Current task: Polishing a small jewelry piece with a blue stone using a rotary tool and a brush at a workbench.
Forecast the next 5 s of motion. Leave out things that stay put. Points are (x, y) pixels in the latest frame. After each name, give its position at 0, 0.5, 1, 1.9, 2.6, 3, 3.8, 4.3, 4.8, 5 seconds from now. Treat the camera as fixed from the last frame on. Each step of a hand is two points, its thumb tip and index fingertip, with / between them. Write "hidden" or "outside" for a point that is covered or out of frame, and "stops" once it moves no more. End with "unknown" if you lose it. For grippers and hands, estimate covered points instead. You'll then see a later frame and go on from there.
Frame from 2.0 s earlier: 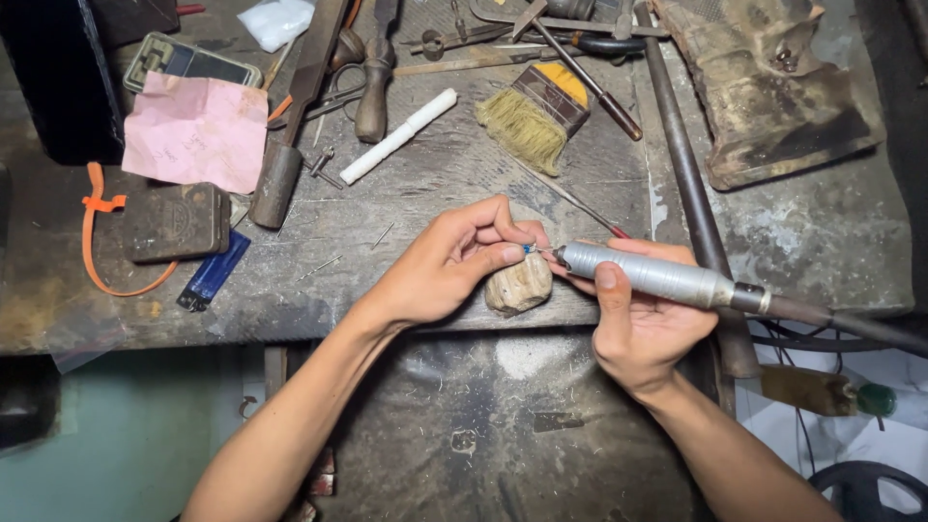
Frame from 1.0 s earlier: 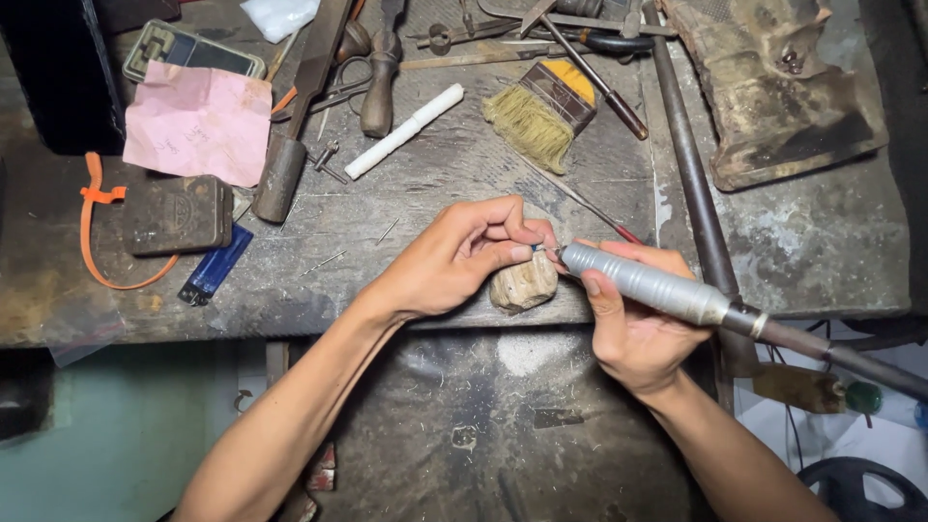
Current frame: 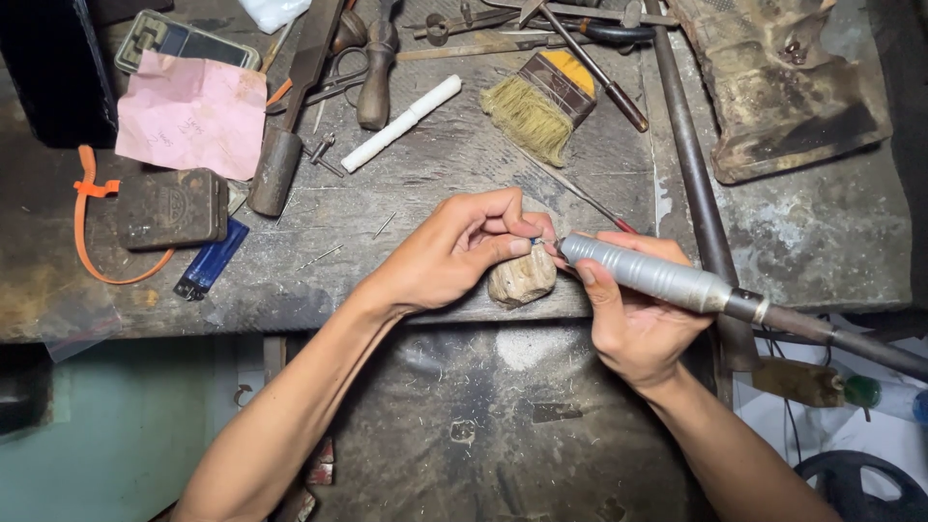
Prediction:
silver rotary tool handpiece: (657, 277) (656, 275) (657, 274) (657, 267) (687, 272) (688, 266) (695, 258) stops
left hand: (533, 243)/(525, 246) (534, 244)/(525, 247) (533, 244)/(523, 249) (533, 244)/(523, 249) (526, 236)/(539, 234) (518, 236)/(550, 242) (531, 243)/(534, 209) (525, 250)/(553, 225) (531, 240)/(537, 246) (529, 267)/(525, 274)
right hand: (586, 262)/(618, 248) (583, 261)/(623, 247) (580, 258)/(617, 244) (583, 255)/(619, 239) (604, 253)/(629, 234) (617, 244)/(639, 224) (634, 241)/(659, 218) stops

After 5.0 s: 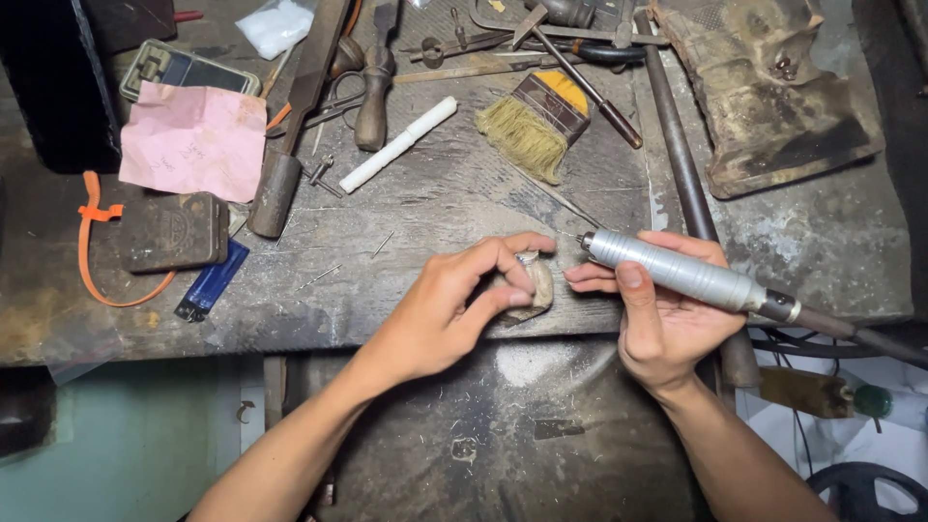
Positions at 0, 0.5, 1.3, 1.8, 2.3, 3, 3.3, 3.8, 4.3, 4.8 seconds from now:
silver rotary tool handpiece: (684, 276) (685, 274) (680, 274) (671, 281) (655, 286) (688, 254) (670, 266) (659, 278) stops
silver ring with blue stone: (526, 258) (515, 263) (487, 250) (487, 250) (498, 252) (515, 256) (522, 257) stops
white wax stick: (397, 145) (397, 145) (403, 142) (433, 150) (526, 225) (391, 173) stops
left hand: (523, 288)/(519, 295) (503, 267)/(508, 259) (382, 179)/(377, 137) (427, 215)/(436, 185) (512, 279)/(528, 249) (491, 258)/(516, 225) (511, 263)/(529, 232) (515, 266)/(524, 265) (522, 261)/(511, 273) (520, 259)/(503, 272)
right hand: (623, 257)/(649, 237) (625, 258)/(650, 238) (620, 258)/(644, 241) (612, 270)/(633, 245) (596, 290)/(616, 256) (641, 250)/(665, 223) (614, 265)/(624, 243) (601, 274)/(620, 251) stops

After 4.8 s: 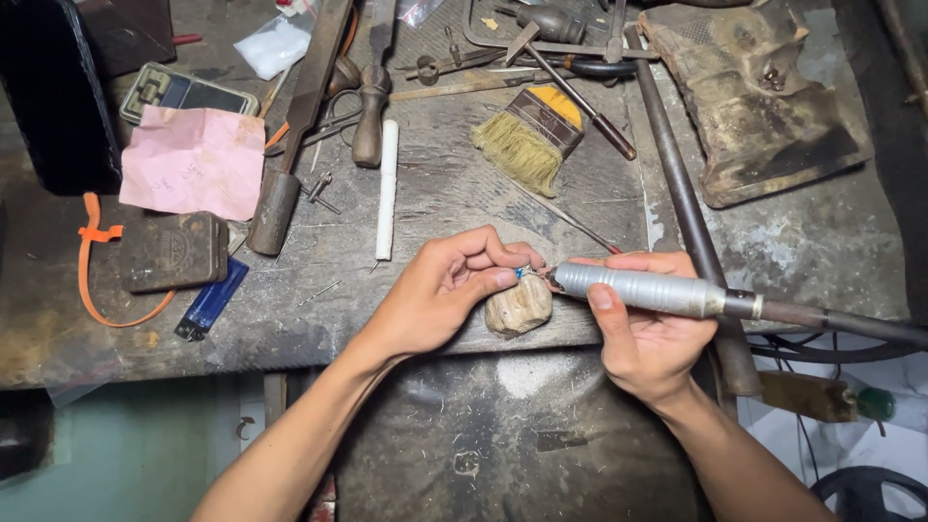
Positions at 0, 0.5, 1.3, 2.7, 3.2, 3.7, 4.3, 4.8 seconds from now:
right hand: (595, 286)/(617, 266) (591, 286)/(612, 265) (586, 286)/(607, 265) (587, 284)/(612, 264) (587, 288)/(611, 265) (582, 290)/(610, 267) (569, 288)/(593, 265) (567, 288)/(589, 264)

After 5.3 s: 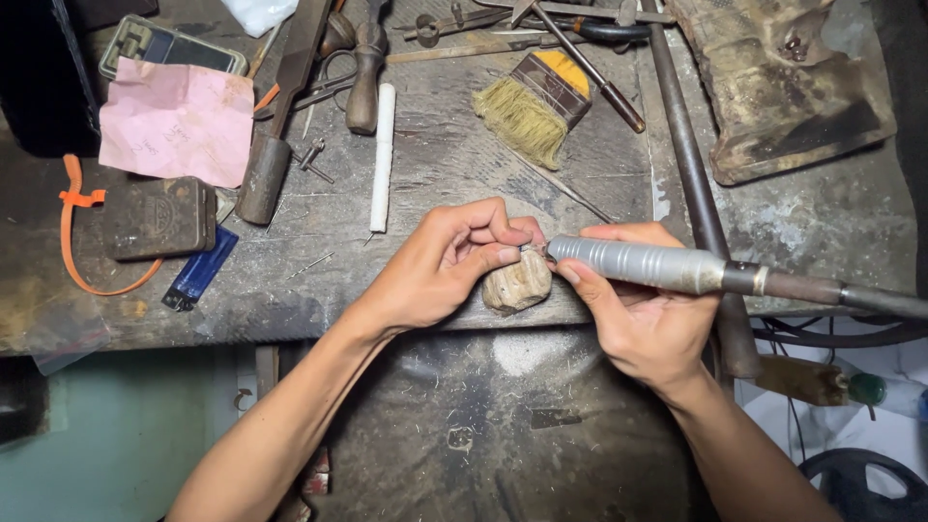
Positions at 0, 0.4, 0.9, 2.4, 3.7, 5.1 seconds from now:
silver rotary tool handpiece: (650, 265) (649, 267) (642, 264) (695, 280) (680, 274) (689, 267)
silver ring with blue stone: (523, 248) (523, 248) (525, 245) (488, 245) stops
left hand: (520, 245)/(504, 258) (521, 246)/(503, 260) (519, 246)/(493, 255) (91, 46)/outside outside/(19, 97) (396, 217)/(399, 180)
right hand: (569, 262)/(592, 238) (566, 263)/(588, 236) (562, 264)/(585, 234) (627, 267)/(645, 235) (614, 265)/(632, 233) (627, 258)/(648, 225)

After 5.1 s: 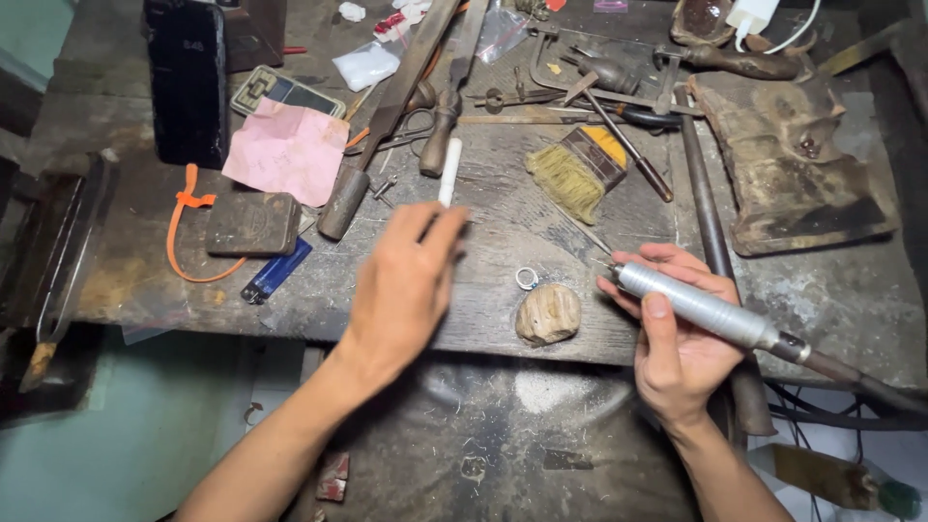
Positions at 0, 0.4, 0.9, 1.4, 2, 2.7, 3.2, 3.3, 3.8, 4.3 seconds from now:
silver rotary tool handpiece: (705, 309) (709, 307) (685, 303) (701, 297) (691, 305) (681, 313) stops
silver ring with blue stone: (526, 277) (526, 277) (526, 277) (526, 277) (553, 276) (560, 281) stops
white wax stick: (445, 194) (445, 194) (581, 230) (535, 187) (491, 173) stops
left hand: (456, 242)/(464, 212) (458, 239)/(424, 213) (558, 263)/(563, 239) (522, 232)/(521, 204) (547, 271)/(568, 256) (558, 281)/(567, 276) stops
right hand: (652, 296)/(672, 271) (657, 292)/(675, 268) (633, 290)/(648, 271) (659, 286)/(664, 261) (661, 293)/(666, 276) (635, 294)/(650, 282) (649, 303)/(662, 290) (649, 302)/(665, 290) (647, 301)/(662, 289) (627, 294)/(646, 281)

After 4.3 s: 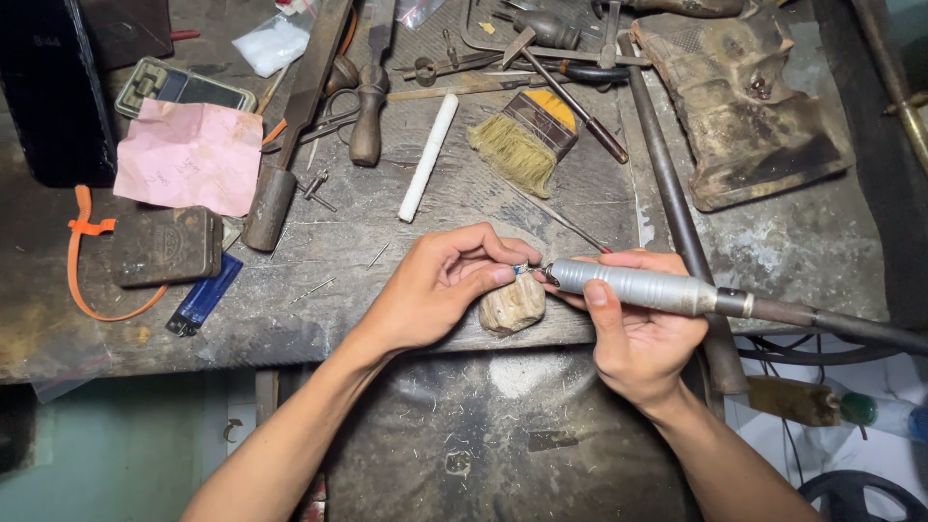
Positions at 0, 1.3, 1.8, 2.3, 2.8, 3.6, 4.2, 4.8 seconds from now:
right hand: (587, 276)/(605, 258) (592, 280)/(611, 264) (590, 279)/(611, 264) (583, 280)/(609, 264) (574, 283)/(606, 268) (574, 281)/(601, 269) (584, 285)/(610, 270) (569, 287)/(603, 274)

